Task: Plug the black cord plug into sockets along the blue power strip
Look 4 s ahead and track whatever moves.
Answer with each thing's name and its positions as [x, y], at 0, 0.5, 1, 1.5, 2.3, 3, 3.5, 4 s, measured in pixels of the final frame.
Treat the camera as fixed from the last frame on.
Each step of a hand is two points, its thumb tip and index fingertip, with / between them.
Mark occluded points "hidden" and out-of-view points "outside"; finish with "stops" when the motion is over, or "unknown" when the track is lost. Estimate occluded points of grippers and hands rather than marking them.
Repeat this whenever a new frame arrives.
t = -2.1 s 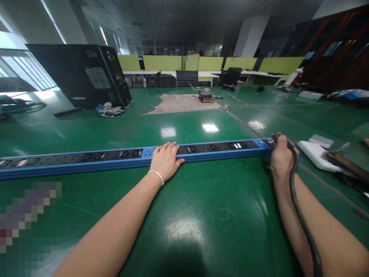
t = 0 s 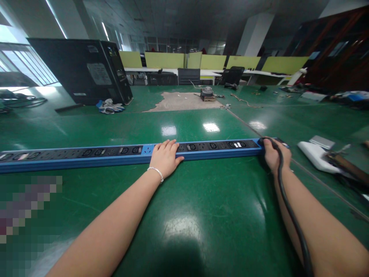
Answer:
black power cord plug: [264, 142] [259, 140] [254, 142] [253, 142] [262, 138] [227, 141] stops
left hand: [182, 157]/[179, 145] [182, 157]/[179, 145] [182, 157]/[179, 145] [182, 157]/[179, 145] [183, 158]/[180, 146] [183, 158]/[180, 146] [183, 158]/[180, 145] [172, 163]/[173, 147]
right hand: [266, 141]/[264, 140] [266, 137]/[261, 138] [255, 140]/[254, 140] [255, 143]/[253, 139] [267, 137]/[264, 136] [228, 140]/[225, 136] [224, 144]/[222, 138] [225, 143]/[223, 138]

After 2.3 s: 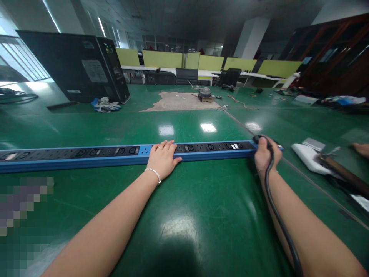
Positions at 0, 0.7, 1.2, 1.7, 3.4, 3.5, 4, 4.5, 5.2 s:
black power cord plug: [258, 139] [224, 142] [222, 144] [222, 144] [211, 143] [198, 143] [181, 144] [181, 143] [180, 148]
left hand: [180, 158]/[178, 146] [180, 158]/[178, 146] [180, 158]/[178, 146] [169, 163]/[171, 147] [166, 161]/[167, 149] stops
right hand: [263, 139]/[260, 137] [226, 141]/[222, 137] [221, 145]/[219, 139] [222, 144]/[220, 139] [215, 139]/[215, 133] [201, 140]/[198, 137] [181, 141]/[179, 138] [175, 140]/[176, 139] [178, 150]/[178, 141]

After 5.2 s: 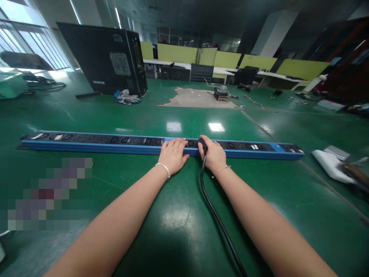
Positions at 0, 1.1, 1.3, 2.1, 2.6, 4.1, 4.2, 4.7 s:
black power cord plug: [202, 143] [205, 145] [203, 145] [161, 132] [168, 137] [153, 129] [139, 126] [134, 136]
left hand: [188, 155]/[188, 143] [204, 144]/[206, 139] [205, 145]/[205, 139] [166, 134]/[167, 128] [171, 140]/[171, 134] [156, 131]/[156, 125] [144, 130]/[144, 123] [138, 138]/[139, 132]
right hand: [201, 145]/[199, 137] [207, 150]/[205, 139] [207, 150]/[205, 138] [207, 151]/[205, 138] [207, 152]/[205, 138] [195, 152]/[192, 144] stops

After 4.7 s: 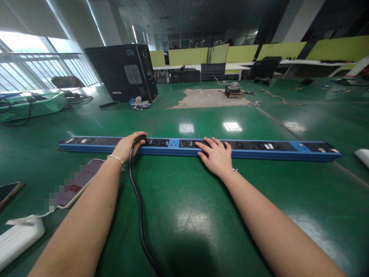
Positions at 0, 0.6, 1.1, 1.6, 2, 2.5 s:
black power cord plug: [142, 138] [141, 140] [142, 142] [142, 141] [152, 135] [171, 138]
left hand: [145, 141]/[146, 135] [144, 144]/[146, 136] [144, 144]/[146, 137] [145, 144]/[146, 137] [155, 137]/[154, 130] [175, 141]/[175, 135]

